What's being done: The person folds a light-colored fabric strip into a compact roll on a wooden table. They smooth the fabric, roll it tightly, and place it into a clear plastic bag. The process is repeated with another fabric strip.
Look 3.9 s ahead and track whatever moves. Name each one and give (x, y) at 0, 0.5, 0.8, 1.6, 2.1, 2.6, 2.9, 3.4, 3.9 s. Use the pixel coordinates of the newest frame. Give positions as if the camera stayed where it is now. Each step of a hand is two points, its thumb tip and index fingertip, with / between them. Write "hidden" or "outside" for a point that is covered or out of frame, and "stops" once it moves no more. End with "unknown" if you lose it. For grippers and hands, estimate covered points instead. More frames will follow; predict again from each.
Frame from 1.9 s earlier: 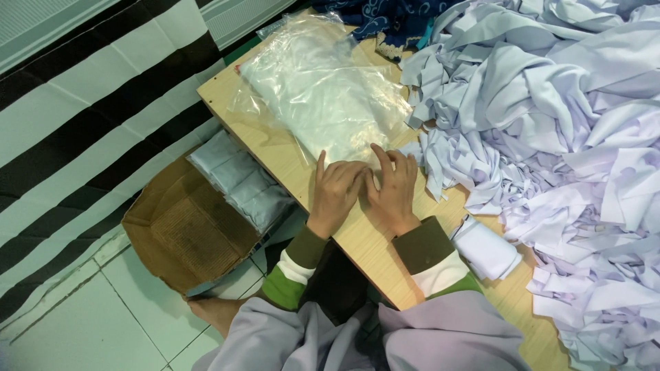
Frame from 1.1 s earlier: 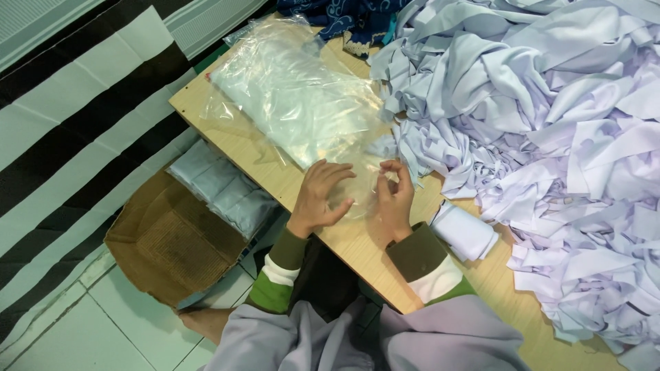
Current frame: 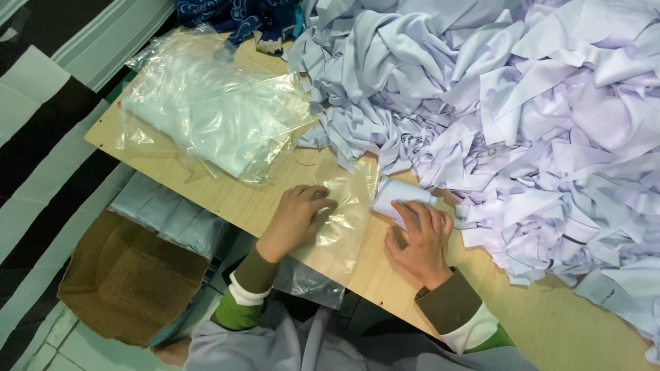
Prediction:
small clear plastic bag: (330, 229) (327, 237) (315, 219) (295, 203) stops
pale lavender fabric strip bundle: (402, 202) (400, 211) (398, 213) (389, 219) (385, 222) (381, 216) (388, 219) (407, 209) (388, 221)
left hand: (317, 213)/(336, 206) (330, 279)/(323, 233) (302, 251)/(315, 219) (381, 245)/(378, 200) (384, 249)/(374, 207) (382, 237)/(369, 207) (390, 229)/(374, 205) (390, 222)/(364, 182) (372, 219)/(381, 202)
right hand: (392, 228)/(393, 203) (392, 228)/(411, 197) (396, 230)/(414, 194) (389, 233)/(406, 191) (386, 236)/(393, 196) (374, 242)/(378, 211) (389, 226)/(387, 215) (395, 218)/(408, 207) (384, 232)/(393, 214)

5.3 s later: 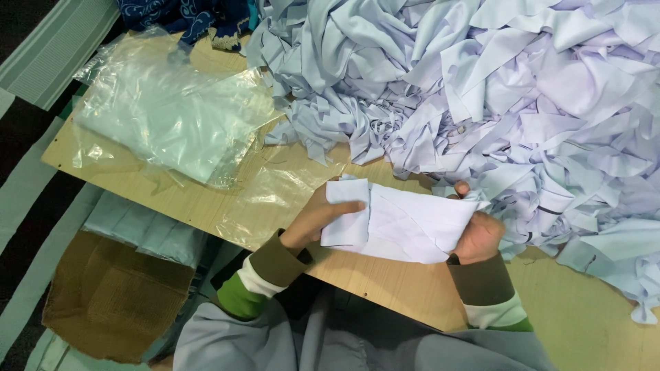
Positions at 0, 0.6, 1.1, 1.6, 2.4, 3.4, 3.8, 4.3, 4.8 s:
pale lavender fabric strip bundle: (397, 222) (378, 227) (376, 232) (362, 230) (355, 231) stops
left hand: (367, 206)/(354, 181) (321, 210)/(315, 178) (313, 225)/(303, 189) (300, 208)/(290, 192) (305, 213)/(303, 210) (286, 214)/(272, 203) (275, 207)/(252, 205) (282, 208)/(254, 200) (280, 210)/(265, 211)
right hand: (466, 216)/(450, 186) (448, 230)/(441, 212) (442, 243)/(440, 216) (434, 223)/(443, 214) (394, 245)/(394, 234) (411, 239)/(415, 230) (430, 250)/(428, 240) stops

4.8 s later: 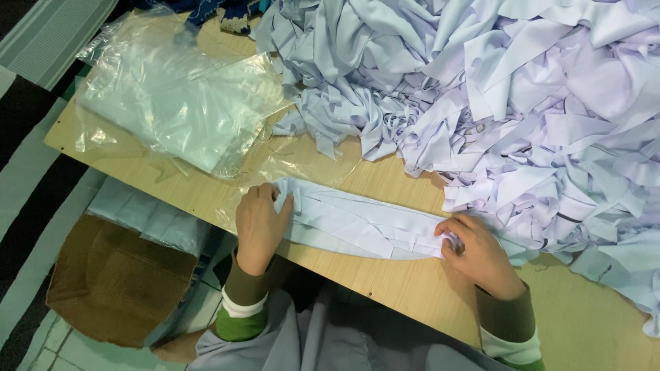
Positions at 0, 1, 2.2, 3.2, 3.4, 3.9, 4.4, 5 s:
pale lavender fabric strip bundle: (361, 221) (370, 223) (369, 221) (373, 222) (371, 221) (372, 217) stops
left hand: (290, 195)/(274, 196) (308, 204)/(305, 188) (302, 197)/(289, 195) (320, 208)/(300, 209) (314, 207)/(297, 207) (306, 200)/(305, 193) (320, 196)/(313, 193) (324, 199)/(319, 193)

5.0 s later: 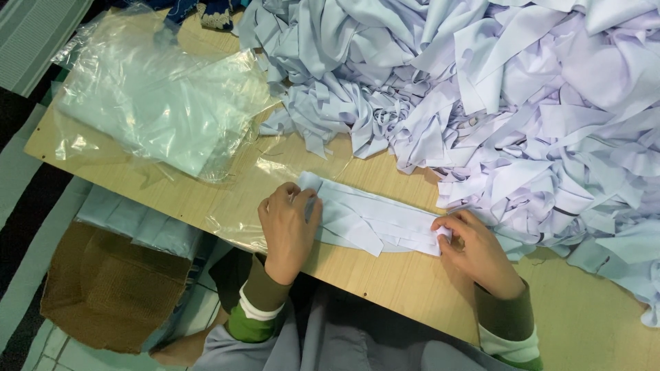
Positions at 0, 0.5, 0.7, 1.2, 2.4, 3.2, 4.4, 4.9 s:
pale lavender fabric strip bundle: (369, 217) (366, 214) (368, 214) (374, 216) (374, 214) (372, 212) (384, 215) (391, 213)
left hand: (317, 202)/(311, 195) (308, 196)/(289, 191) (313, 194)/(291, 185) (329, 193)/(319, 196) (325, 204)/(320, 191) (337, 200)/(308, 195) (371, 217)/(341, 196) (376, 219)/(355, 194)
right hand: (439, 241)/(434, 228) (439, 240)/(434, 228) (438, 239)/(433, 227) (438, 238)/(434, 226) (426, 233)/(430, 226) (425, 232)/(429, 225) (426, 231)/(431, 224) (422, 233)/(425, 205)

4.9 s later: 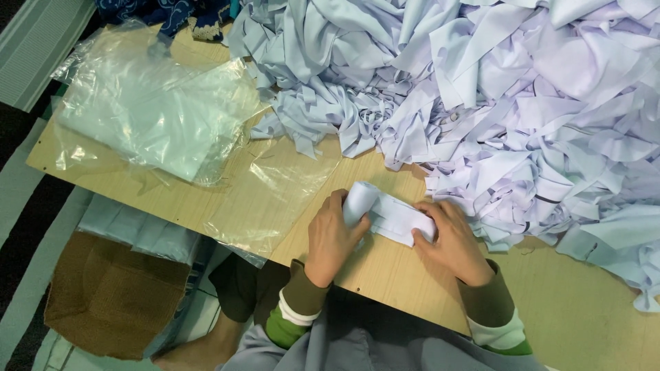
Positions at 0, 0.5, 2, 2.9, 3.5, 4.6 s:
left hand: (366, 218)/(346, 195) (370, 220)/(347, 197) (370, 217)/(365, 176) (395, 239)/(383, 204) (385, 231)/(373, 195) (389, 241)/(377, 202)
right hand: (413, 231)/(415, 204) (406, 227)/(414, 225) (396, 241)/(383, 211) (398, 223)/(394, 211) (390, 228)/(389, 222) (403, 233)/(393, 221)

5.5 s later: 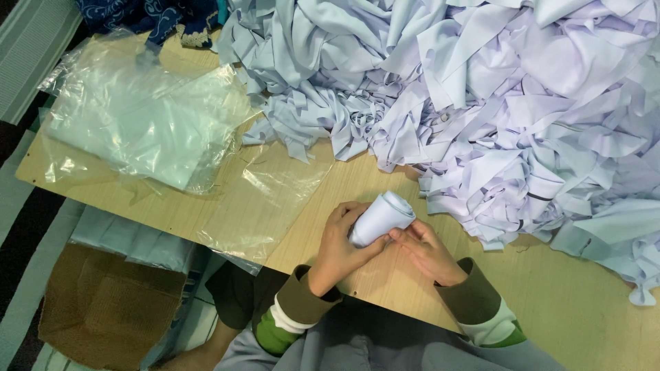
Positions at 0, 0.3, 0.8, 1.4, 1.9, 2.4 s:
small clear plastic bag: (264, 204) (264, 204) (264, 204) (283, 207) (280, 212) (280, 212)
pale lavender fabric strip bundle: (381, 220) (381, 225) (388, 213) (412, 195) (395, 218) (396, 225)
left hand: (392, 238)/(371, 207) (390, 247)/(375, 212) (392, 238)/(362, 197) (347, 208)/(331, 216) (398, 237)/(380, 197) (397, 243)/(382, 206)
right hand: (393, 231)/(385, 215) (391, 237)/(379, 220) (400, 222)/(391, 204) (422, 196)/(415, 188) (401, 225)/(397, 214) (399, 234)/(393, 222)

